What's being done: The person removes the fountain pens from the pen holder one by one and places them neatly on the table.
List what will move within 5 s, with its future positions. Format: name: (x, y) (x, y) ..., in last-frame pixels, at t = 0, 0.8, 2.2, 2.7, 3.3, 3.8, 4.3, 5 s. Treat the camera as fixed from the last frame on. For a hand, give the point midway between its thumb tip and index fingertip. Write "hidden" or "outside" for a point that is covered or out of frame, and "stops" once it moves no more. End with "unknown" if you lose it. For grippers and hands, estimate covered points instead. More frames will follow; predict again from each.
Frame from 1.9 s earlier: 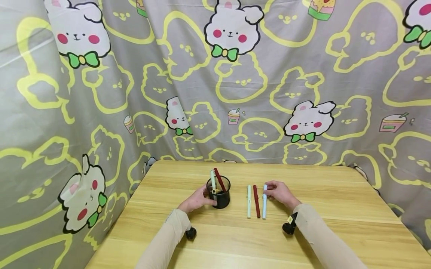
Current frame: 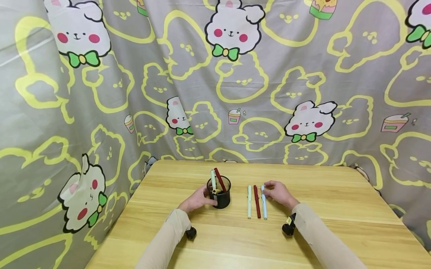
yellow fountain pen: (217, 191) (217, 191) (217, 191) (219, 191) (222, 190) (228, 186) (234, 179) (262, 176)
right hand: (265, 189) (245, 188) (216, 195) (218, 195) (221, 192) (231, 182) (243, 171) (272, 163)

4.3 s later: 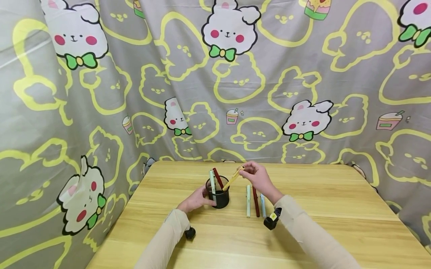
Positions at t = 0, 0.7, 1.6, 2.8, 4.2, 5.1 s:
yellow fountain pen: (233, 179) (261, 175) (280, 191) (280, 201) (274, 201) (271, 202)
right hand: (241, 171) (270, 162) (284, 172) (281, 182) (273, 188) (269, 189)

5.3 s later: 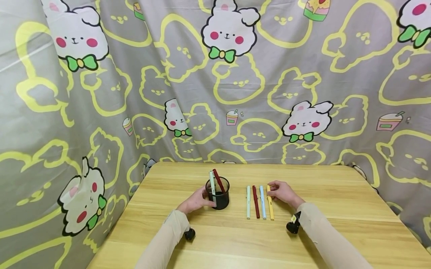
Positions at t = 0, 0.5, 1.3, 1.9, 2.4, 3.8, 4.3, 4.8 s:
right hand: (269, 190) (269, 192) (269, 189) (250, 182) (233, 176) (215, 172) (217, 173) (223, 175)

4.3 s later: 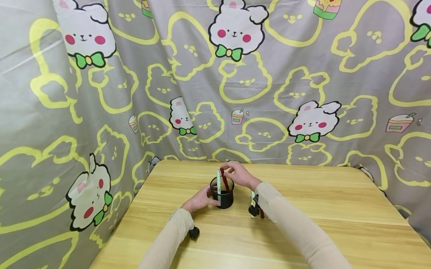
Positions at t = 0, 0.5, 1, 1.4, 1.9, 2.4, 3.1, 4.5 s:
dark red fountain pen: (225, 181) (229, 183) (231, 184) (231, 181) (235, 176) (250, 175) (275, 191) (284, 202)
right hand: (222, 172) (228, 174) (231, 177) (234, 172) (244, 164) (260, 159) (277, 173) (285, 189)

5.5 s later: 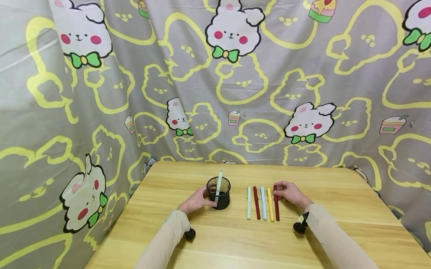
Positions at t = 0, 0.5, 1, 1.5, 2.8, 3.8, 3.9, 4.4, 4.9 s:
dark red fountain pen: (277, 204) (276, 204) (277, 205) (277, 205) (274, 195) stops
right hand: (275, 190) (276, 191) (276, 192) (276, 192) (253, 180) (228, 177) (226, 177) (222, 176) (222, 176)

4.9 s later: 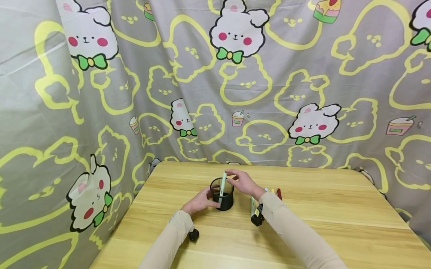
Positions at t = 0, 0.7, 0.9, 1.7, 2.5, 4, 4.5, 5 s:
pale green fountain pen: (223, 186) (225, 187) (225, 187) (225, 188) (231, 180) (273, 177) (283, 185) (292, 194)
right hand: (226, 176) (229, 178) (229, 178) (229, 180) (240, 168) (280, 162) (288, 168) (295, 176)

